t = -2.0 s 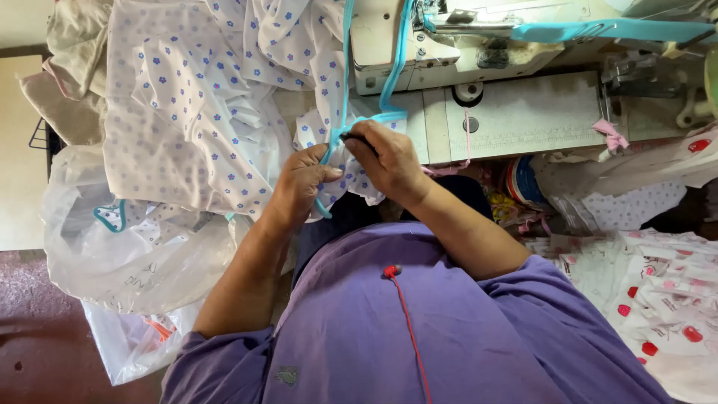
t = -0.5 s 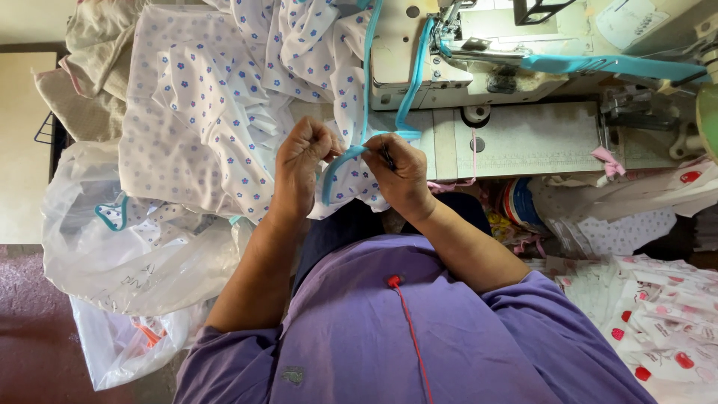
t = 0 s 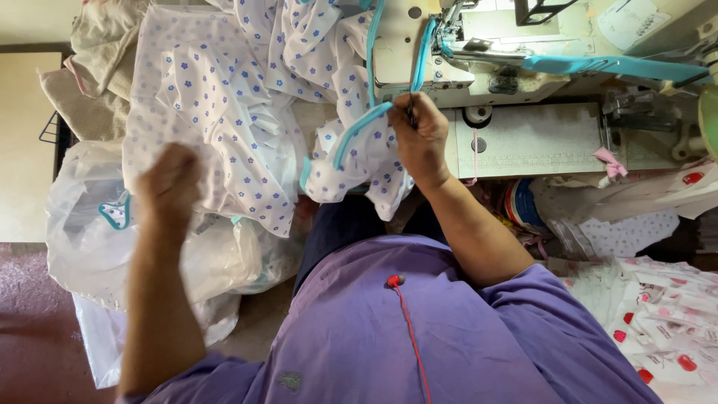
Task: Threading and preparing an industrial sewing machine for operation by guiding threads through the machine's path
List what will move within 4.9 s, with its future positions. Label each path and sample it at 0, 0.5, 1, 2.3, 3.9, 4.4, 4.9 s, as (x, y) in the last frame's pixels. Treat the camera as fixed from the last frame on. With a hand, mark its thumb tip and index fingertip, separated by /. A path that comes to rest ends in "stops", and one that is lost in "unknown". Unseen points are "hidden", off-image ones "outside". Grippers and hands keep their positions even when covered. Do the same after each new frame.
white floral garment with blue trim: (357, 159) (350, 151) (347, 166) (387, 231) (228, 117) stops
blue binding tape: (420, 65) (418, 61) (419, 78) (396, 62) (422, 21) (423, 21) (432, 17)
black thread snips: (411, 113) (391, 106) (387, 148) (427, 250) hidden hidden hidden
left hand: (193, 161)/(198, 163) (235, 169)/(223, 139) (341, 134)/(344, 125) (351, 252)/(387, 217) (411, 32)/(414, 2) (415, 31)/outside (416, 26)/(416, 11)
right hand: (391, 106)/(391, 109) (373, 95)/(374, 100) (369, 150)/(380, 116) (415, 257)/(413, 257) unknown

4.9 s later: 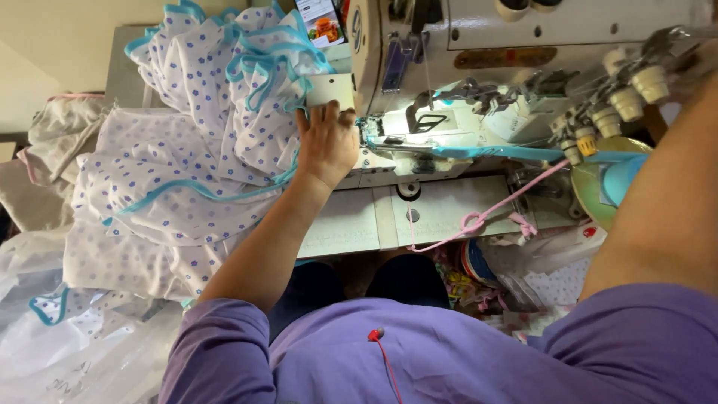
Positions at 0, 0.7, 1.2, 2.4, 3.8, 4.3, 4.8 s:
blue binding tape: (361, 123) (357, 164) (351, 160) (361, 187) (362, 210) (386, 269) (335, 269)
black thread snips: hidden (444, 236) (381, 149) (370, 166) hidden hidden hidden
sewing machine hinged front cover: (429, 163) (429, 163) (429, 163) (429, 163) (440, 159) (416, 203) (429, 209)
left hand: (349, 131)/(348, 119) (339, 192)/(336, 196) (351, 184)/(348, 188) (358, 226)/(354, 229) (349, 276)/(352, 273) (379, 310)/(391, 306) (295, 258)/(295, 242)
right hand: outside (440, 240)/(430, 227) (389, 157)/(389, 143) (380, 170)/(380, 164) (405, 159)/(405, 151) (411, 238)/(407, 229) (535, 237)/(550, 230)

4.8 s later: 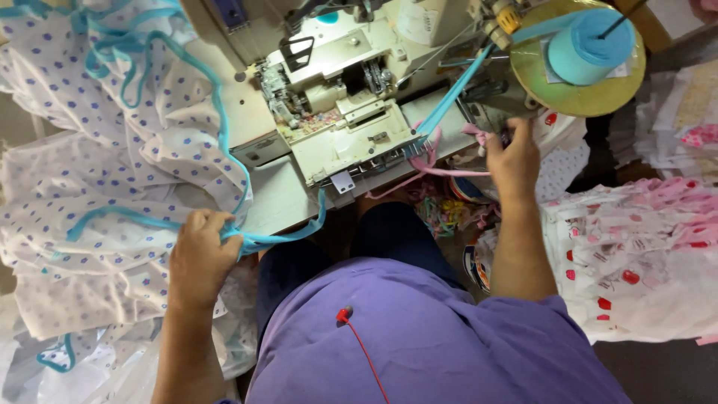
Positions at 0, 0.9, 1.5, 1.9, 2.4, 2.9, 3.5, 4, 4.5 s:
blue binding tape: (294, 233) (454, 89) stops
metal tweezers: hidden (474, 122) (523, 149) (519, 145) (420, 101) (407, 106) (414, 115) (454, 133) (447, 119)
white sewing thread: hidden hidden hidden hidden (395, 94) (386, 98) (400, 101) (397, 96) (417, 97)
left hand: (239, 235)/(236, 219) (372, 113)/(376, 107) (373, 99)/(371, 111) (374, 94)/(367, 100) (369, 88)/(366, 91) (376, 100)/(386, 97) (397, 98)/(392, 107) (393, 99)/(396, 102) (404, 97)/(406, 101)
right hand: (487, 137)/(501, 124) (485, 132)/(490, 135) (525, 166)/(527, 153) (523, 167)/(521, 161) (441, 119)/(434, 105) (420, 114)/(415, 113) (426, 126)/(420, 120) (464, 150)/(460, 137) (449, 125)/(450, 126)

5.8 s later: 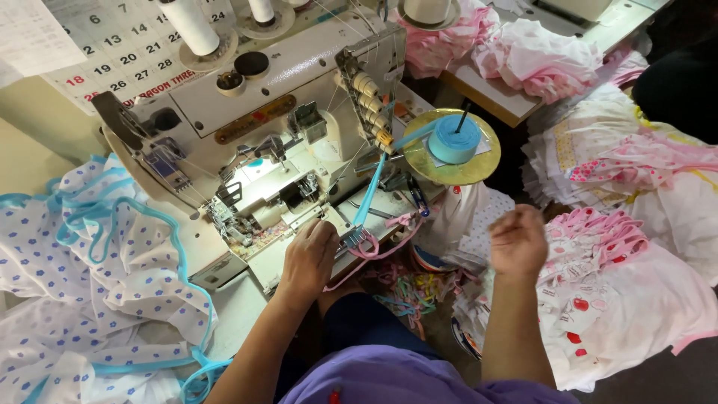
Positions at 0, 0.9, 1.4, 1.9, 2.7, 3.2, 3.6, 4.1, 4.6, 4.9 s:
white sewing thread: (340, 230) (321, 237) (337, 225) (334, 258) (326, 245) (333, 243) (334, 245) (329, 247) (332, 244) (338, 204)
left hand: (337, 236)/(333, 240) (318, 242)/(313, 247) unknown
right hand: (528, 214)/(522, 211) (327, 247)/(318, 236) (338, 230)/(342, 238) (336, 261)/(338, 265) (331, 251)/(329, 256) (336, 251)/(335, 248) (337, 248)/(337, 252) (335, 250)/(334, 254) (336, 247)/(334, 255) (341, 222)/(341, 228)

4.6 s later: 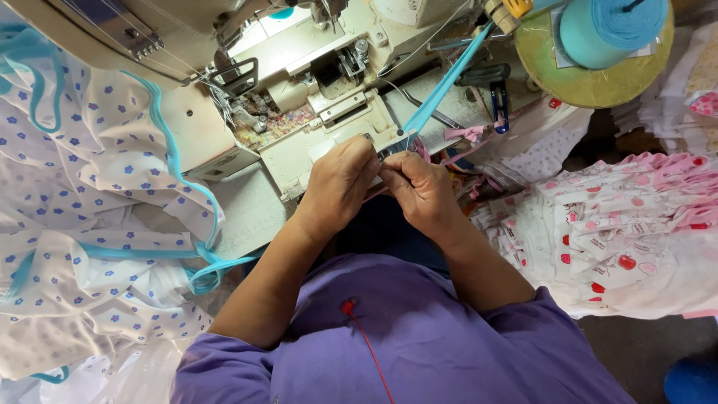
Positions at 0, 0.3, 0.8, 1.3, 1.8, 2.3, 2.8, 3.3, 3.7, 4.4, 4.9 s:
metal tweezers: (438, 114) (438, 114) (438, 114) (438, 114) (438, 114) (465, 122) (393, 107) (375, 91) (372, 91) (359, 54) (358, 51)
white sewing thread: (379, 160) (400, 101) (367, 71) (367, 97) (375, 96) (364, 90) (371, 93) (365, 90) (365, 89) (358, 67) (357, 62)
left hand: (377, 159)/(374, 167) (365, 114)/(368, 108) (351, 88)/(355, 99) (368, 105)/(364, 86) (356, 98)/(351, 109) (351, 93)/(353, 109) (360, 97)/(364, 107) (359, 95)/(363, 105) (359, 93)/(363, 104) (353, 73)/(348, 83) (353, 68)/(356, 84)
right hand: (384, 166)/(380, 176) (399, 131)/(397, 140) (378, 58)/(385, 66) (378, 95)/(376, 100) (498, 99)/(490, 97) (481, 149)/(480, 139) (427, 112)/(411, 99) (412, 95)/(378, 75) (411, 94)/(379, 78) (404, 31)/(396, 46) (408, 29)/(396, 41)

